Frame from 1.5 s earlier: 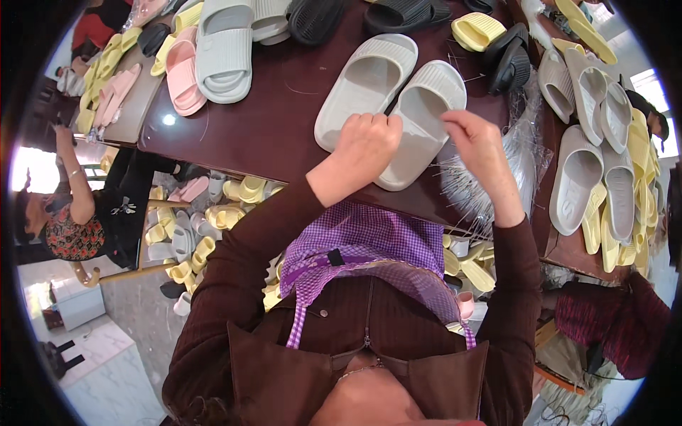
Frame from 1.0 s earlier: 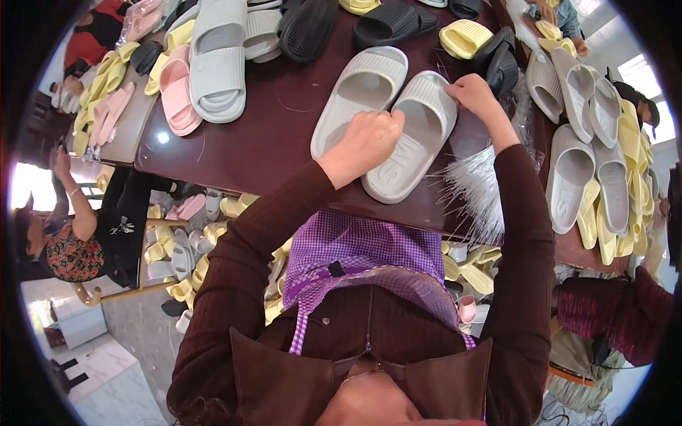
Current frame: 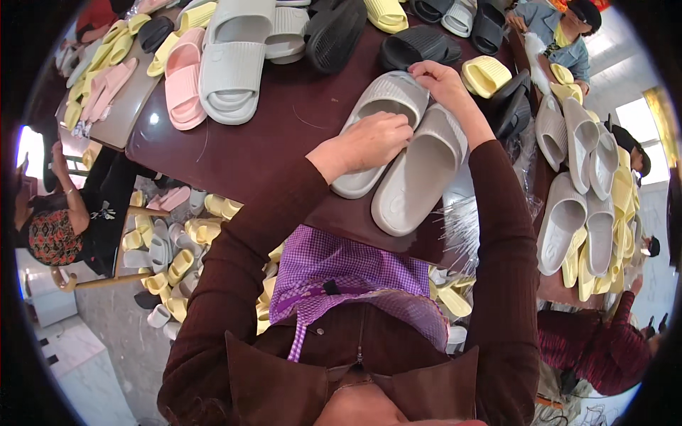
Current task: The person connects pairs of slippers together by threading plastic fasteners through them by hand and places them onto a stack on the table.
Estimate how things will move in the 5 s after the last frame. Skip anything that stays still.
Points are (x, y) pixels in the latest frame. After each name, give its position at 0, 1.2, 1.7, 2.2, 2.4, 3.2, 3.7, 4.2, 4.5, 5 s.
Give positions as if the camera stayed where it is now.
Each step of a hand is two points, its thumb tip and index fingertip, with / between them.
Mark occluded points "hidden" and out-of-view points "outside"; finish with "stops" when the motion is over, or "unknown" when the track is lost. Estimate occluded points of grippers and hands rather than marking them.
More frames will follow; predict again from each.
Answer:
gray slipper: (378, 128) (369, 139) (345, 188) (347, 187) (349, 185) (348, 188) (346, 189) (346, 180) stops
gray slipper: (420, 170) (420, 170) (393, 204) (393, 207) (392, 204) (391, 206) (391, 205) (394, 201) stops
thin plastic fastener: (410, 77) (414, 92) (411, 103) (413, 102) (414, 104) (407, 112) (408, 114) hidden hidden hidden
left hand: (403, 143)/(403, 140) (396, 124)/(401, 109) (407, 103)/(406, 104) (401, 102)/(405, 103) (405, 104)/(409, 104) (402, 107)/(405, 111) (406, 112)/(405, 115) (357, 80)/(363, 78) stops
right hand: (417, 76)/(414, 74) (425, 86)/(421, 83) (416, 102)/(413, 96) (421, 113)/(420, 107) (419, 114)/(419, 107) (417, 119)/(415, 112) (414, 120)/(413, 115) (407, 203)/(402, 192) (394, 207)/(396, 191) (387, 189)/(395, 184)

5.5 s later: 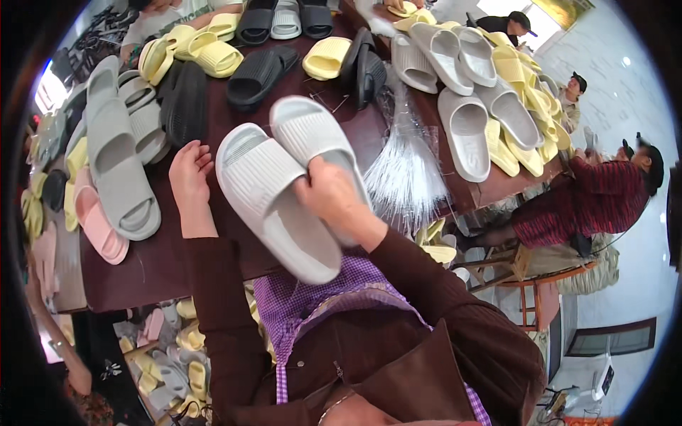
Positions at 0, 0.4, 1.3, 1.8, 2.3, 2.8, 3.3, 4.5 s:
gray slipper: (277, 202) (405, 116) (472, 86) (463, 82) (456, 79) (463, 79) (471, 77) (490, 72)
gray slipper: (320, 154) (445, 76) (498, 69) stops
left hand: (195, 146)/(198, 140) (202, 145)/(206, 141) (209, 149)/(213, 146) (216, 150)/(220, 146) (219, 150)/(224, 147) (216, 151)/(221, 148) (214, 153)/(218, 152) (207, 155)/(213, 154)
right hand: (301, 175)/(312, 172) (436, 83)/(441, 80) (488, 79)/(500, 71) (473, 91)/(481, 64) (453, 113)/(445, 71) (461, 112)/(455, 72) (469, 110)/(467, 72) (483, 93)/(487, 65)

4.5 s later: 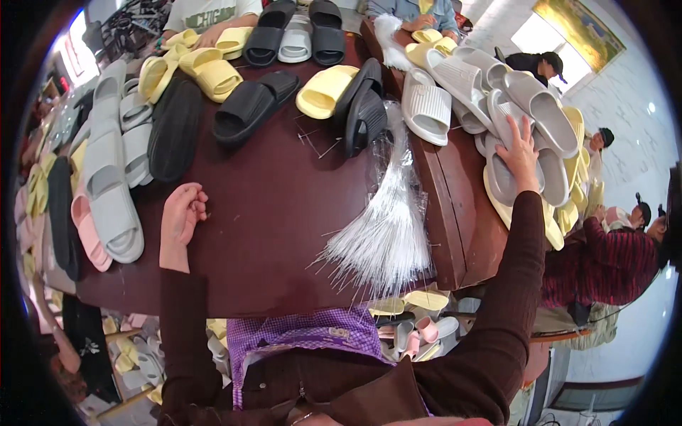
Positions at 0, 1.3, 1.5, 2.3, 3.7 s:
gray slipper: (511, 126) (484, 151) (477, 157) stops
black slipper: hidden hidden hidden (174, 130) (180, 203)
black slipper: (175, 128) hidden hidden (182, 130) (281, 255)
right hand: (501, 149)/(510, 117) (421, 188)/(417, 162) (396, 197)/(387, 174) (373, 206)/(366, 190) (336, 273)/(332, 249)

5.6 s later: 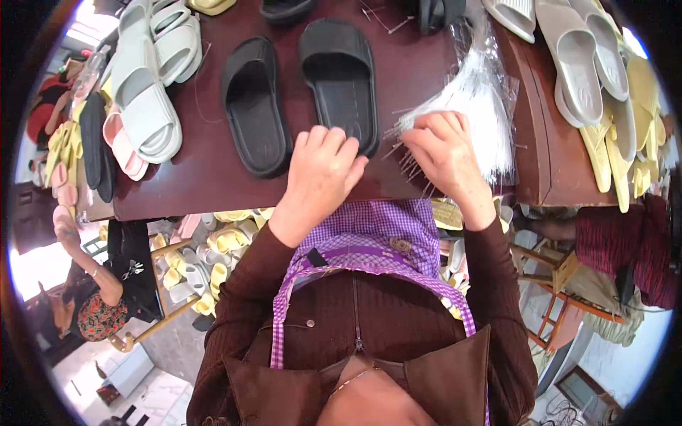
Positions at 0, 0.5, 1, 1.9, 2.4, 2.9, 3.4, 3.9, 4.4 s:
thin plastic fastener: (396, 141) (403, 193) (478, 198) (316, 98) (284, 42) (308, 27) (322, 21) (327, 27) (274, 29)
left hand: (359, 161)/(353, 150) (405, 179)/(411, 163) (403, 199)/(407, 197) (276, 185)/(269, 188) (279, 135)/(273, 142) (274, 106)/(276, 102) (281, 112)/(280, 109) (274, 88)/(273, 85) (274, 85)/(276, 78)
right hand: (417, 146)/(414, 138) (414, 199)/(412, 203) (607, 210)/(597, 212) (352, 88)/(355, 82) (348, 31)/(353, 28) (323, 26)/(332, 22) (337, 24)/(342, 26) (338, 28)/(342, 32) (282, 22)/(279, 21)

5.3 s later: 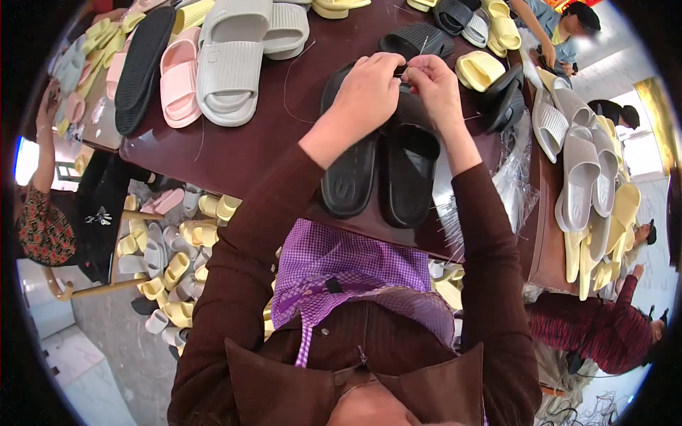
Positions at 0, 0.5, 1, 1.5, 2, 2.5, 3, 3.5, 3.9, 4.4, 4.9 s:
black slipper: (350, 149) (361, 171) (365, 170) (363, 171) (363, 173) (360, 175) (361, 166) (364, 159) (464, 162) (565, 239) (547, 240)
black slipper: (410, 160) (412, 181) (408, 188) (407, 189) (407, 189) (407, 189) (415, 177) (411, 178) (513, 141) (593, 225) (582, 229)
thin plastic fastener: (403, 77) (415, 91) (409, 99) (408, 102) (409, 103) (408, 109) (396, 92) (424, 83) (450, 76) hidden hidden
left hand: (396, 77)/(398, 66) (402, 91)/(405, 93) (403, 92)/(408, 94) (404, 98)/(406, 98) (405, 101)/(407, 102) (402, 111)/(406, 111) (381, 76)/(384, 71) (338, 66)/(338, 59) (324, 64)/(325, 56) (321, 67)/(323, 60) (337, 72)/(339, 65)
right hand: (409, 69)/(407, 66) (436, 93)/(433, 88) (415, 110)/(414, 106) (412, 112)/(414, 108) (413, 111)/(414, 109) (413, 112)/(414, 111) (442, 118)/(442, 114) (379, 156)/(396, 167) (488, 166)/(498, 177) (578, 245)/(585, 245) (569, 254)/(577, 249)

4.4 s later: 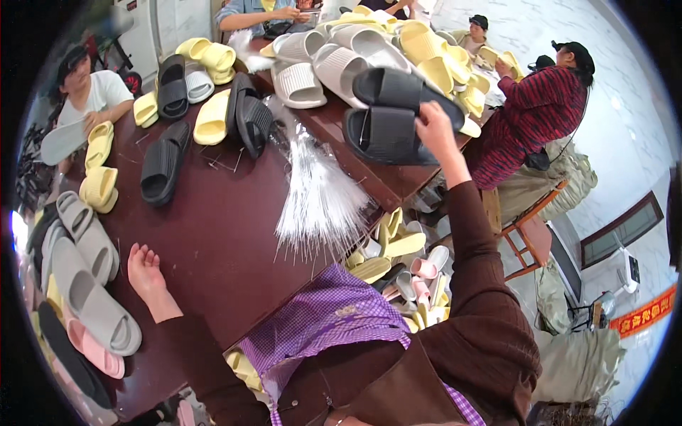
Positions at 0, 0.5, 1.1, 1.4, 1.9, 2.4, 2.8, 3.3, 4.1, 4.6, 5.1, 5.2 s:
black slipper: (394, 136) (389, 152) hidden hidden hidden hidden (393, 152) stops
black slipper: (405, 96) (406, 108) stops
nested pair of gray slippers: (91, 296) (91, 296) (91, 296) (91, 296) (91, 296) (91, 296) (91, 296) (91, 296) (173, 238) (194, 260) (180, 269) (179, 263)
right hand: (415, 122)/(419, 114) (422, 132)/(423, 121) (395, 158)/(393, 149) (390, 160)/(388, 155) (386, 155)/(383, 150) (393, 159)/(390, 154) (391, 162)/(388, 156) (356, 178)/(352, 171) (240, 268)/(226, 253) (267, 267)/(247, 247) (256, 280)/(237, 256) (251, 279)/(234, 256)

